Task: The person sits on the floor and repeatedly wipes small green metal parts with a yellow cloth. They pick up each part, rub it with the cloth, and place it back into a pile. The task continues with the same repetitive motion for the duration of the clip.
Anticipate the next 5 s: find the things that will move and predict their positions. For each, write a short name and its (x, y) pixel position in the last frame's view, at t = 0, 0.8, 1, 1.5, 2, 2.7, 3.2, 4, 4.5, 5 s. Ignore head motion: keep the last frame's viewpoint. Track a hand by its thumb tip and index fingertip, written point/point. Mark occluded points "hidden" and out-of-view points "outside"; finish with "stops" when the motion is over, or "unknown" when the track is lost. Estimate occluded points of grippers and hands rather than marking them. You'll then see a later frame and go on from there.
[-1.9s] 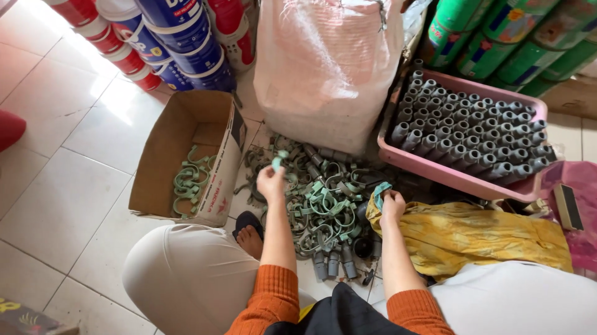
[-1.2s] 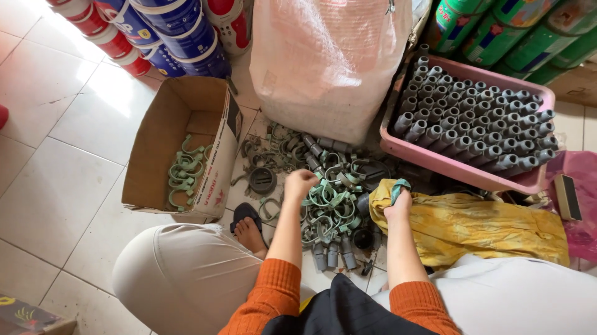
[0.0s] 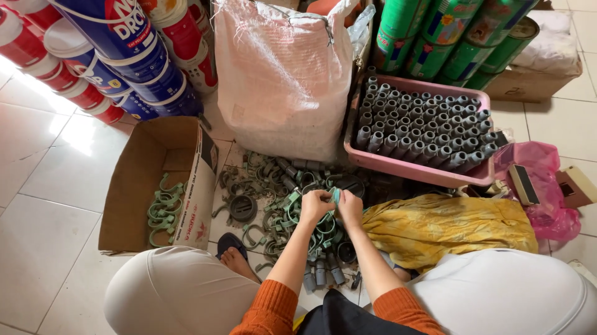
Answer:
green pipe clamp: (331, 196) (333, 196) (330, 198) (335, 207) (335, 194) (333, 203) (331, 203) (340, 207) (337, 205) (338, 203)
left hand: (337, 204)/(331, 195) (338, 208)/(331, 198) (338, 209)/(333, 198) (339, 216)/(338, 205) (338, 207)/(332, 197) (341, 215)/(334, 206) (343, 213)/(338, 205) (342, 218)/(341, 209) (340, 210)/(337, 208) (343, 210)/(339, 207)
right hand: (338, 191)/(339, 199) (368, 183)/(367, 186) (331, 197)/(325, 188) (363, 199)/(363, 196) (333, 194)/(335, 198) (340, 192)/(341, 195) (330, 193)/(332, 191) (343, 189)/(345, 187) stops

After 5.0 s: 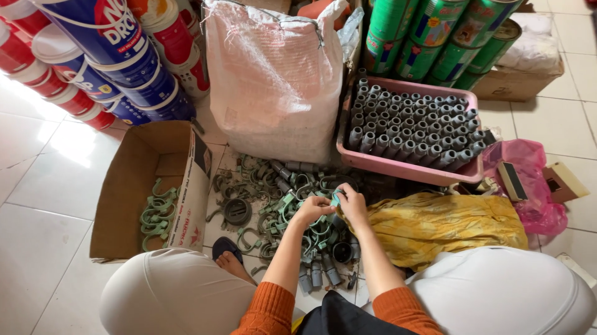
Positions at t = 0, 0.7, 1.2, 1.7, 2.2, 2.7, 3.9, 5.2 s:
left hand: (337, 210)/(333, 207) (338, 213)/(332, 206) (333, 217)/(330, 213) (330, 218)/(326, 215) (333, 218)/(331, 213) (334, 202)/(330, 196) (323, 196)/(324, 196) (325, 201)/(325, 203)
right hand: (336, 194)/(335, 190) (349, 187)/(348, 189) (354, 184)/(348, 183) (334, 202)/(328, 193) (344, 196)/(343, 193) (342, 192)/(342, 185) (343, 199)/(340, 191) (350, 203)/(340, 192)

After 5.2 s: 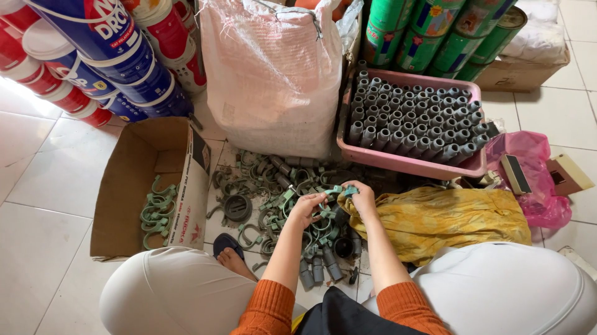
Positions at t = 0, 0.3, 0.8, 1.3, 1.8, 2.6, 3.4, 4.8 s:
green pipe clamp: (333, 192) (333, 196) (327, 183) (327, 189) (335, 180) (331, 182) (335, 187) (325, 185)
left hand: (326, 194)/(325, 196) (335, 202)/(332, 201) (325, 190)/(326, 192) (325, 194)/(325, 192) (330, 196)/(321, 174) (334, 200)/(327, 188) (332, 204)/(324, 196) (326, 179)/(326, 182)
right hand: (351, 196)/(341, 185) (339, 194)/(335, 187) (349, 175)/(340, 182) (337, 181)/(335, 179) (328, 197)/(325, 196) (331, 190)/(330, 189) (328, 191)/(328, 189) (354, 195)/(364, 184)

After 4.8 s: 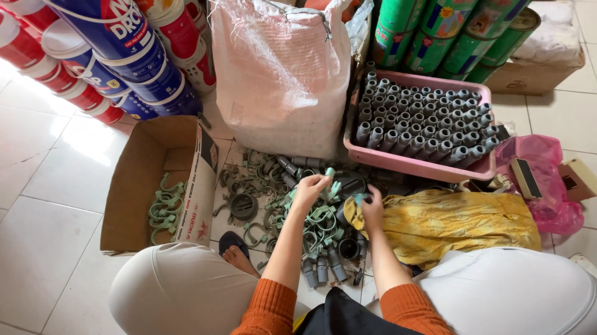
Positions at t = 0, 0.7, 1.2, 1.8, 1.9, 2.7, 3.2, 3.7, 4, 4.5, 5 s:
yellow cloth with teal edge: (442, 224) (436, 225) (431, 217) (435, 218) (436, 219) (438, 222) (440, 224) (448, 223) stops
green pipe clamp: (331, 184) (319, 190) (142, 189) hidden hidden hidden hidden hidden hidden hidden hidden
green pipe clamp: hidden hidden hidden hidden (289, 198) (325, 194) (340, 202) (343, 195) (343, 194) (338, 194) (338, 197)
left hand: (332, 178)/(332, 182) (322, 191)/(318, 191) (192, 182)/(167, 192) (291, 209)/(281, 206) (293, 203)/(285, 199) (330, 203)/(326, 198) (344, 209)/(345, 203) (342, 197)/(340, 193) (347, 202)/(341, 196) (345, 208)/(338, 198) (344, 212)/(339, 201)
right hand: (360, 195)/(370, 184) (323, 204)/(327, 194) (339, 217)/(346, 214) (363, 187)/(357, 185) (369, 186)/(355, 188) (334, 199)/(333, 193) (366, 199)/(364, 196) (347, 185)/(348, 186) (349, 189)/(347, 187) (345, 200)/(344, 190) (347, 191)/(347, 191)

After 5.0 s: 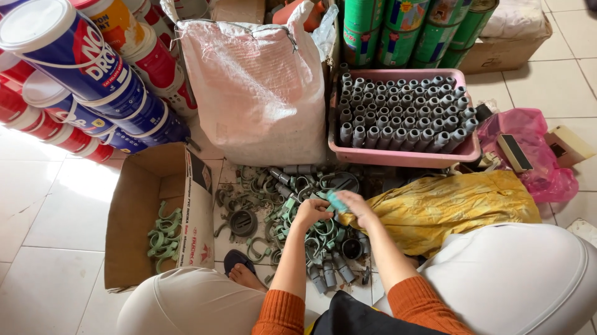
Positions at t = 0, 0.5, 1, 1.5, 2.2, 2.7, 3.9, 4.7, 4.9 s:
green pipe clamp: (326, 201) (326, 204) (323, 193) (323, 197) (325, 203) (336, 191) (345, 187) (337, 201) (329, 186)
left hand: (334, 215)/(329, 204) (327, 218)/(326, 207) (329, 206)/(318, 197) (326, 201)/(320, 197) (319, 203)/(317, 194) (322, 207)/(321, 195) (338, 199)/(331, 184) (337, 191)/(332, 205) (328, 179)/(329, 184)
right hand: (334, 194)/(335, 194) (330, 198)/(328, 200) (329, 191)/(328, 190) (324, 201)/(327, 199) (354, 182)/(353, 180) (328, 192)/(333, 192) (338, 190)/(347, 196) (334, 208)/(342, 208) (347, 196)/(347, 208)

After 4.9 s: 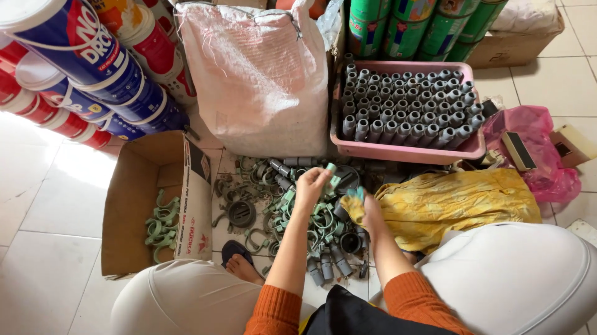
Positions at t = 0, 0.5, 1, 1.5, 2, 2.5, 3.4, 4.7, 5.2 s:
green pipe clamp: (331, 179) (330, 196) (323, 193) (329, 182) (334, 188) (324, 188) (329, 190) (321, 190) (325, 190)
left hand: (331, 172)/(331, 177) (324, 189)/(321, 185) (321, 187)/(319, 188) (324, 182)/(320, 179) (328, 190)/(327, 188) (330, 188)/(332, 186) (333, 198)/(333, 198) (319, 187)/(323, 188) (328, 194)/(330, 195)
right hand: (349, 189)/(349, 202) (335, 185)/(340, 186) (323, 187)/(317, 182) (357, 191)/(350, 191) (344, 175)/(341, 180) (321, 177)/(323, 179) (333, 180)/(333, 180) (328, 177)/(324, 176) (328, 193)/(328, 185)

